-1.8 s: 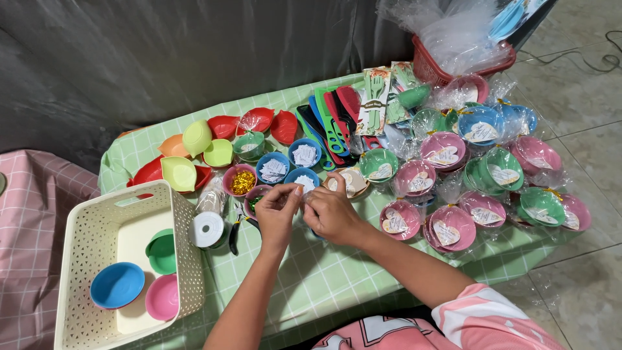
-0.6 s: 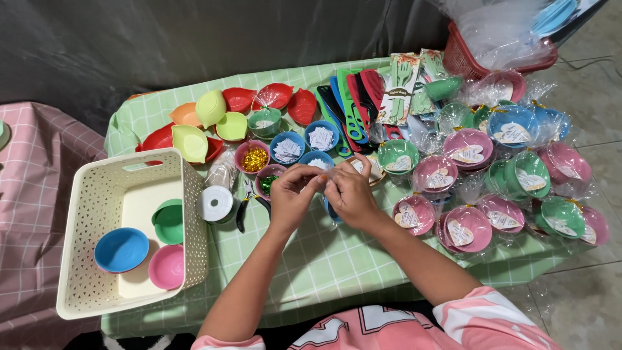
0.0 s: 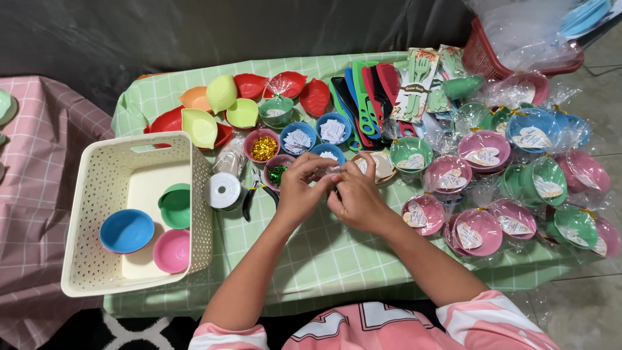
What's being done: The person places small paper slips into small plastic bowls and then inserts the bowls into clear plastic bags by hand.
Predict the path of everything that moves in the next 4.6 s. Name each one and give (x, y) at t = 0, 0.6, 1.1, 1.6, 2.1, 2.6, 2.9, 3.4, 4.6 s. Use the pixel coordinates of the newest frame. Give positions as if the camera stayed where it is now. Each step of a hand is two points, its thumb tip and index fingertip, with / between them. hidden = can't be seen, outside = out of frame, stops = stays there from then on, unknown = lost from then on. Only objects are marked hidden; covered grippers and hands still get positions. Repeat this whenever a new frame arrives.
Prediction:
blue bowl in clear plastic bag: (333, 175) (352, 185) (358, 191) (363, 191) (361, 190) (360, 187) (359, 180) (352, 182) (345, 191)
left hand: (337, 175)/(336, 160) (251, 149)/(255, 147) (248, 150)/(255, 148) (245, 151)/(254, 149) (249, 154)/(257, 147) (257, 143)/(260, 137) (294, 142)/(296, 133) (347, 164)/(348, 155) (341, 167)/(341, 161)
right hand: (330, 192)/(336, 194) (356, 166)/(349, 175) (363, 167)/(355, 181) (365, 167)/(359, 181) (362, 167)/(359, 181) (365, 163)/(355, 177) (365, 156)/(347, 156) (354, 159)/(345, 138) (343, 172)/(342, 139)

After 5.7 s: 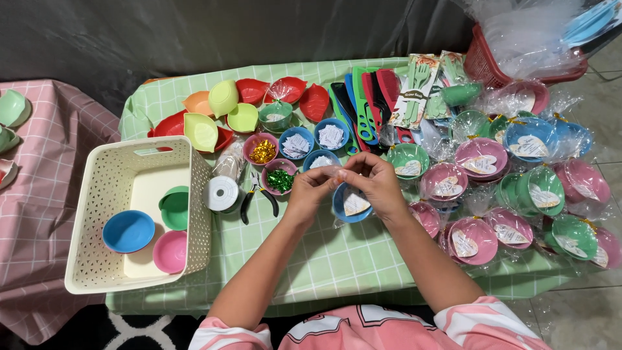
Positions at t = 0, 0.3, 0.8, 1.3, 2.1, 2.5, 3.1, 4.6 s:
blue bowl in clear plastic bag: (352, 202) (343, 195) (340, 197) (332, 199) (328, 219) (327, 208) (332, 200) (348, 190)
gold twist tie: hidden (335, 167) (335, 169) (335, 178) (336, 191) (333, 181) (333, 179) (343, 171)
left hand: (345, 177)/(342, 169) (334, 171)/(332, 163) (332, 175)/(333, 167) (328, 174)/(326, 159) (338, 193)/(325, 174) (331, 180)/(325, 166) (331, 179)/(322, 169) (352, 183)/(347, 173)
right hand: (339, 172)/(345, 164) (348, 161)/(345, 158) (341, 171)/(340, 169) (340, 172)/(337, 175) (331, 195)/(334, 188) (332, 180)/(337, 180) (335, 178)/(339, 175) (344, 170)/(349, 164)

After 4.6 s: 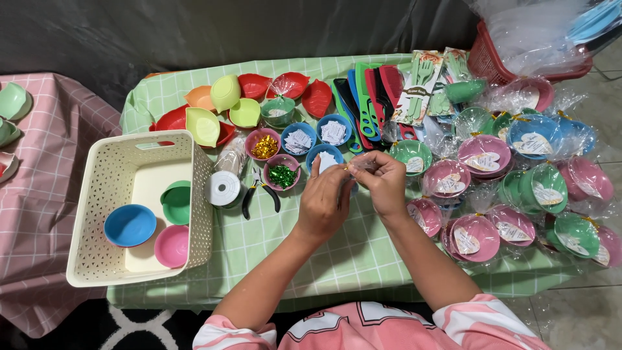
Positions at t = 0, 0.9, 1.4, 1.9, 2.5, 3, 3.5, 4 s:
blue bowl in clear plastic bag: (351, 186) (344, 182) (344, 205) (341, 200) (338, 184) (342, 183) (346, 187) (351, 188)
gold twist tie: (346, 167) (341, 170) (339, 184) (336, 180) hidden hidden hidden (354, 177)
left hand: (355, 178)/(350, 169) (337, 176)/(342, 167) (336, 190)/(341, 180) (336, 183)/(335, 180) (337, 178)/(337, 180) (349, 180)/(342, 172) (349, 176)/(347, 174) (354, 182)/(348, 183)
right hand: (347, 166)/(352, 160) (348, 166)/(345, 172) (338, 178)/(341, 185) (347, 179)/(340, 180) (348, 177)/(341, 176) (347, 168)/(346, 167) (348, 161)/(344, 164) (355, 159)/(351, 163)

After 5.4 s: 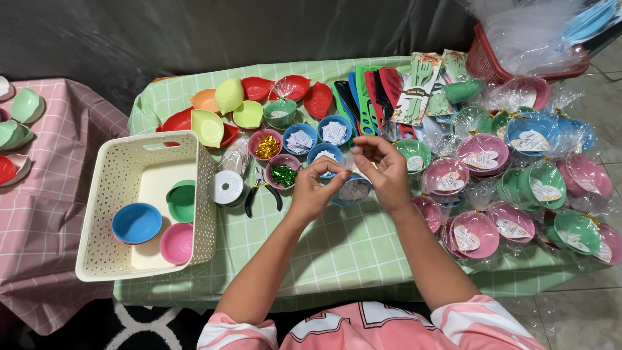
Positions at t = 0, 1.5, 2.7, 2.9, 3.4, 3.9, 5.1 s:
blue bowl in clear plastic bag: (351, 190) (344, 187) (338, 193) (337, 194) (347, 179) (375, 176) (412, 121)
left hand: (347, 175)/(345, 174) (327, 157)/(327, 154) (331, 162)/(329, 163) (331, 162)/(330, 161) (342, 166)/(335, 141) (335, 171)/(350, 157) (355, 183)/(360, 174)
right hand: (353, 156)/(355, 140) (334, 171)/(336, 157) (329, 181)/(334, 183) (329, 182)/(334, 185) (348, 155)/(347, 162) (378, 157)/(378, 150) (553, 51)/(570, 28)

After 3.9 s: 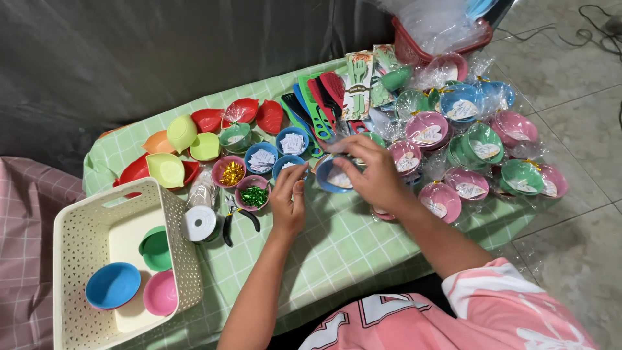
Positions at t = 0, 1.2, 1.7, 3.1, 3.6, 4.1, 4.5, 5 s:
blue bowl in clear plastic bag: (337, 175) (360, 116) stops
clear plastic bag: hidden hidden (451, 22) (429, 48) (317, 188) (307, 196) (304, 195) (305, 191)
left hand: (299, 180)/(309, 164) (321, 186)/(324, 176) (318, 186)/(321, 178) (321, 185)/(324, 174) (291, 172)/(287, 168) (300, 179)/(278, 161) (299, 178)/(275, 160) (287, 176)/(272, 161)
right hand: (333, 158)/(331, 151) (462, 28)/(469, 6) (480, 3)/(470, 8) (453, 86)/(464, 65) (331, 186)/(334, 180) (312, 155)/(313, 154) (289, 158)/(287, 154) (300, 147)/(299, 138)

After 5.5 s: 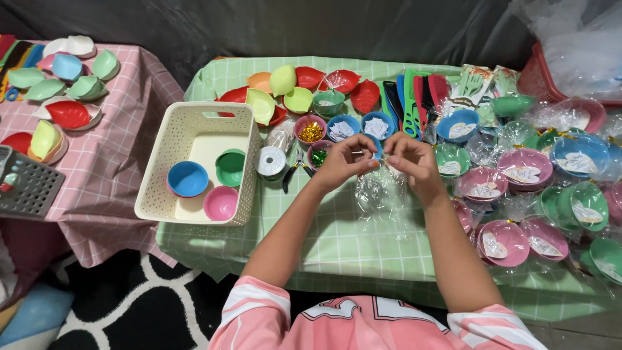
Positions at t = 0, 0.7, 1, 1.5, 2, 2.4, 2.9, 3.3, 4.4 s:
clear plastic bag: (380, 190) (377, 204) (371, 205) (370, 200) (371, 202) (369, 188) (376, 191) (374, 187) (378, 183)
small blue plastic bowl: (188, 179) (188, 179) (191, 180) (234, 143) (359, 128) (364, 137) (376, 137) (377, 144) (377, 148)
left hand: (378, 164)/(376, 151) (200, 155)/(197, 143) (177, 164)/(181, 157) (210, 136)/(208, 127) (341, 128)/(338, 135) (354, 137)/(343, 143) (368, 152)/(363, 121) (366, 149)/(364, 123) (362, 141)/(366, 129)
right hand: (387, 159)/(397, 164) (382, 159)/(382, 166) (378, 159)/(377, 165) (377, 157)/(372, 163) (371, 161)/(371, 160) (374, 150)/(379, 148) (384, 142)/(394, 117) (388, 142)/(391, 131) (392, 139)/(392, 128)

